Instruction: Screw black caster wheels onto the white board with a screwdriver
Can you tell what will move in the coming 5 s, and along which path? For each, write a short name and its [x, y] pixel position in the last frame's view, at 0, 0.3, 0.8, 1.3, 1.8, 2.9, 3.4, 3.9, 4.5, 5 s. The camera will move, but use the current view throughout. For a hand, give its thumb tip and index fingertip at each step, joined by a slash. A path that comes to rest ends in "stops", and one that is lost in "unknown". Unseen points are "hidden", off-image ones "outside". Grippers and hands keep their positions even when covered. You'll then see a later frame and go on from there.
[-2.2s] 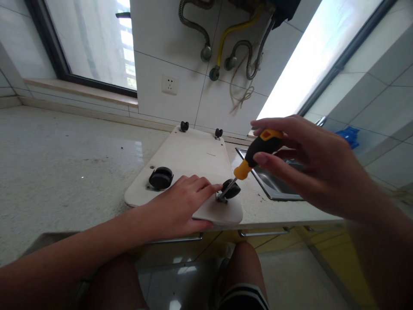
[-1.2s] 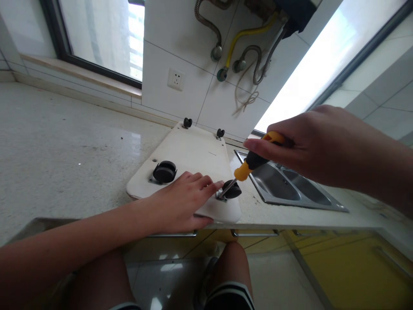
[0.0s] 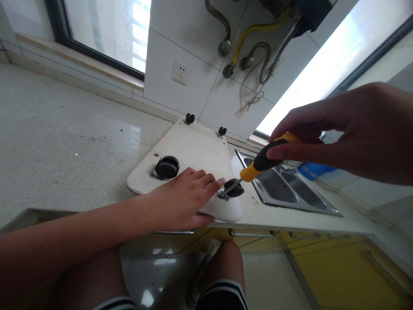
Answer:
yellow and black screwdriver: [257, 166] [257, 164] [259, 168] [259, 168] [259, 170] [254, 170] [257, 178] [257, 182] [253, 183] [284, 165]
left hand: [212, 218]/[224, 182] [213, 217]/[224, 182] [212, 217]/[224, 183] [213, 217]/[224, 182] [212, 217]/[222, 184] [211, 218]/[220, 188] [209, 221]/[219, 193] [208, 218]/[219, 192] [205, 218]/[216, 194] [204, 217]/[216, 194]
right hand: [265, 148]/[275, 146] [268, 147]/[265, 145] [269, 160]/[268, 151] [268, 159]/[277, 152] [268, 161]/[279, 158] [243, 159]/[286, 167] [259, 176]/[279, 174] [265, 191]/[266, 181] [256, 197]/[262, 182] [295, 155]/[303, 168]

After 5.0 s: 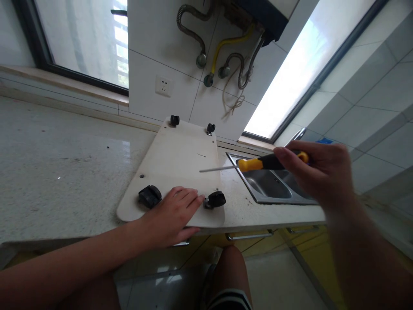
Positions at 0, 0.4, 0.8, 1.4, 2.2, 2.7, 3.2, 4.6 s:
yellow and black screwdriver: [258, 164] [225, 154] [216, 159] [216, 158] [218, 160] [217, 159] [218, 159] outside
small dark screw: [107, 147] [107, 147] [107, 147] [107, 147] [107, 147] hidden hidden outside
left hand: [195, 225]/[205, 200] [196, 229]/[207, 203] [199, 212]/[207, 195] [124, 142]/[123, 135] [114, 156]/[110, 151] [114, 144]/[106, 141] [124, 137]/[117, 137] outside
right hand: [264, 154]/[276, 165] [230, 156]/[224, 161] [226, 159]/[221, 165] [226, 160]/[221, 164] [227, 161]/[223, 163] [229, 160]/[222, 163] [229, 160]/[223, 163] outside/[258, 303]

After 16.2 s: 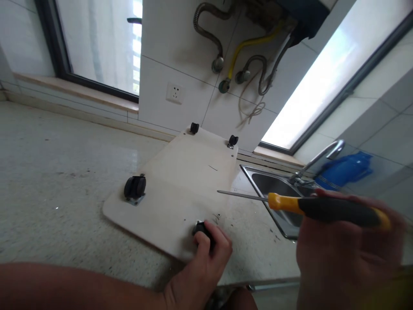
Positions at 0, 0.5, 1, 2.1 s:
yellow and black screwdriver: [303, 206] [246, 220] [247, 222] [255, 220]
white board with black caster wheels: [184, 183] [184, 183] [192, 182] [229, 231]
left hand: [212, 249]/[217, 230] [204, 247]/[215, 228] [188, 253]/[203, 232] outside/[239, 257]
right hand: [322, 212]/[345, 203] [248, 230]/[250, 224] [245, 231]/[250, 229] [251, 226]/[257, 224]

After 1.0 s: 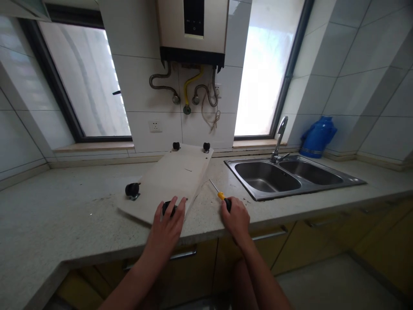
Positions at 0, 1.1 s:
white board with black caster wheels: [173, 180] [178, 189]
left hand: [176, 221]/[185, 207] [189, 230]/[180, 196]

